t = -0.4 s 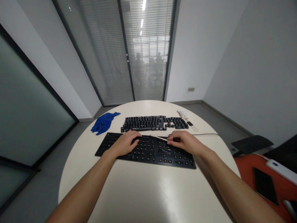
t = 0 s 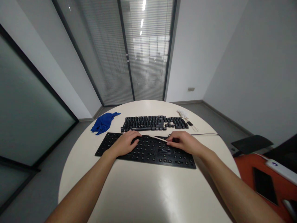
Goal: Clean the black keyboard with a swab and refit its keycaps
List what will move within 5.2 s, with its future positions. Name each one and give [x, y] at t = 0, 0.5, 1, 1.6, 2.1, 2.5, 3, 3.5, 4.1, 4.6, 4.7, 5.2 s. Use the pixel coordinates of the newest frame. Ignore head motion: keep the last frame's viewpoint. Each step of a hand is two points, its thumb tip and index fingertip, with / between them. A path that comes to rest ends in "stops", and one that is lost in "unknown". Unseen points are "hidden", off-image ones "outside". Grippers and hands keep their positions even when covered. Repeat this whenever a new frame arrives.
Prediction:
black keyboard without keycaps: [145, 149] [145, 149] [145, 149] [145, 149] [145, 150] [145, 149] [145, 149] [146, 149] [141, 149] [139, 150] stops
white cleaning swab: [161, 139] [164, 139] [164, 139] [162, 143] [163, 145] [162, 149] [161, 152] [160, 155] [160, 156] [164, 149] [163, 147] [163, 143]
right hand: [167, 143]/[167, 143] [169, 142]/[170, 142] [170, 143]/[171, 144] [171, 146]/[171, 146] [172, 148]/[173, 148] [172, 152]/[172, 152] [172, 155]/[172, 155] [172, 157]/[172, 158] [172, 158]/[170, 159] [174, 151]/[172, 151] [173, 149]/[172, 150] [171, 146]/[171, 146]

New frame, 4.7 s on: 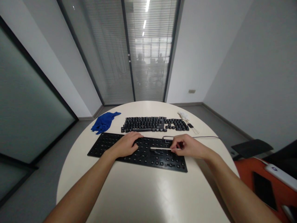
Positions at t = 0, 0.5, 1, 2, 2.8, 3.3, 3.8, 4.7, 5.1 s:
white cleaning swab: [163, 149] [163, 145] [164, 140] [164, 142] [164, 148] [167, 145] [167, 148] [168, 140] [168, 140]
right hand: [173, 151]/[172, 152] [171, 148]/[171, 148] [170, 142]/[172, 144] [172, 145]/[170, 145] [174, 151]/[170, 151] [177, 149]/[175, 148] [177, 151]/[175, 151] [175, 142]/[175, 142] [174, 142]/[174, 143]

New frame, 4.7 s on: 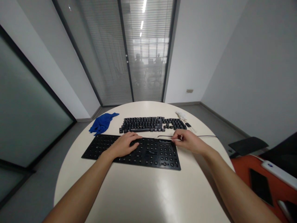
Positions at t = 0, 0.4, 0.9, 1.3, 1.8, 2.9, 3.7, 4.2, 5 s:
black keyboard without keycaps: [131, 152] [132, 151] [132, 151] [132, 151] [132, 151] [133, 152] [132, 152] [132, 152] [124, 150]
white cleaning swab: [167, 139] [167, 139] [165, 141] [162, 152] [163, 153] [161, 157] [167, 156] [169, 156] [165, 158]
left hand: [138, 143]/[143, 138] [138, 143]/[143, 138] [138, 143]/[143, 138] [139, 143]/[143, 138] [139, 143]/[144, 138] [139, 143]/[144, 138] [139, 143]/[143, 138] [146, 150]/[150, 139] [140, 146]/[145, 138]
right hand: [174, 141]/[174, 141] [173, 141]/[173, 142] [173, 143]/[168, 142] [175, 155]/[166, 155] [175, 156]/[166, 156] [171, 158]/[163, 159] [177, 155]/[169, 157] [179, 156]/[171, 157] [176, 158]/[169, 158]

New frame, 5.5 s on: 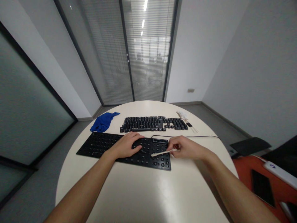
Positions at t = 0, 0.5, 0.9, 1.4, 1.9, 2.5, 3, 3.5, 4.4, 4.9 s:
white cleaning swab: [163, 152] [163, 145] [165, 143] [164, 144] [164, 147] [164, 154] [168, 149] [168, 144] [168, 150] [168, 152]
right hand: [174, 154]/[168, 154] [171, 146]/[167, 147] [172, 144]/[168, 143] [171, 146]/[168, 146] [174, 151]/[169, 149] [175, 156]/[168, 156] [177, 151]/[173, 150] [176, 147]/[174, 146] [177, 154]/[174, 152] [179, 155]/[174, 155]

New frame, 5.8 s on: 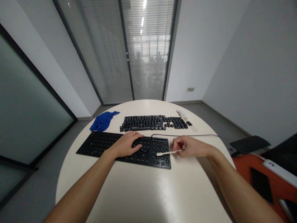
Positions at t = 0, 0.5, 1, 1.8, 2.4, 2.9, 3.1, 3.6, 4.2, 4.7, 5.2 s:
white cleaning swab: [169, 152] [169, 146] [168, 142] [168, 145] [169, 145] [169, 147] [169, 147] [169, 150] [169, 152] [169, 154] [169, 156]
left hand: [141, 145]/[145, 137] [146, 150]/[151, 139] [146, 152]/[151, 140] stops
right hand: [180, 156]/[176, 154] [177, 150]/[175, 148] [177, 147]/[174, 145] [177, 150]/[174, 147] [179, 151]/[174, 148] [177, 151]/[174, 149] [177, 152]/[174, 150] [178, 154]/[175, 152] [179, 156]/[175, 154] [180, 157]/[176, 157] [181, 158]/[176, 159]

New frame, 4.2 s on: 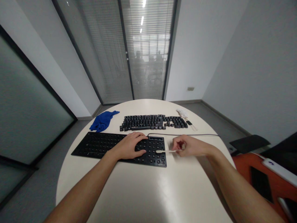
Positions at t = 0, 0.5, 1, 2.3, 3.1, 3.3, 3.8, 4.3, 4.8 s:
white cleaning swab: [169, 151] [169, 154] [169, 156] [172, 150] [171, 143] [171, 143] [171, 142] [167, 142] [164, 142]
right hand: [179, 155]/[175, 154] [180, 157]/[176, 156] [181, 158]/[176, 158] [182, 153]/[178, 152] [180, 147]/[177, 145] [180, 146]/[177, 145] [179, 146]/[176, 145] [175, 146]/[172, 145] [170, 144]/[167, 144]

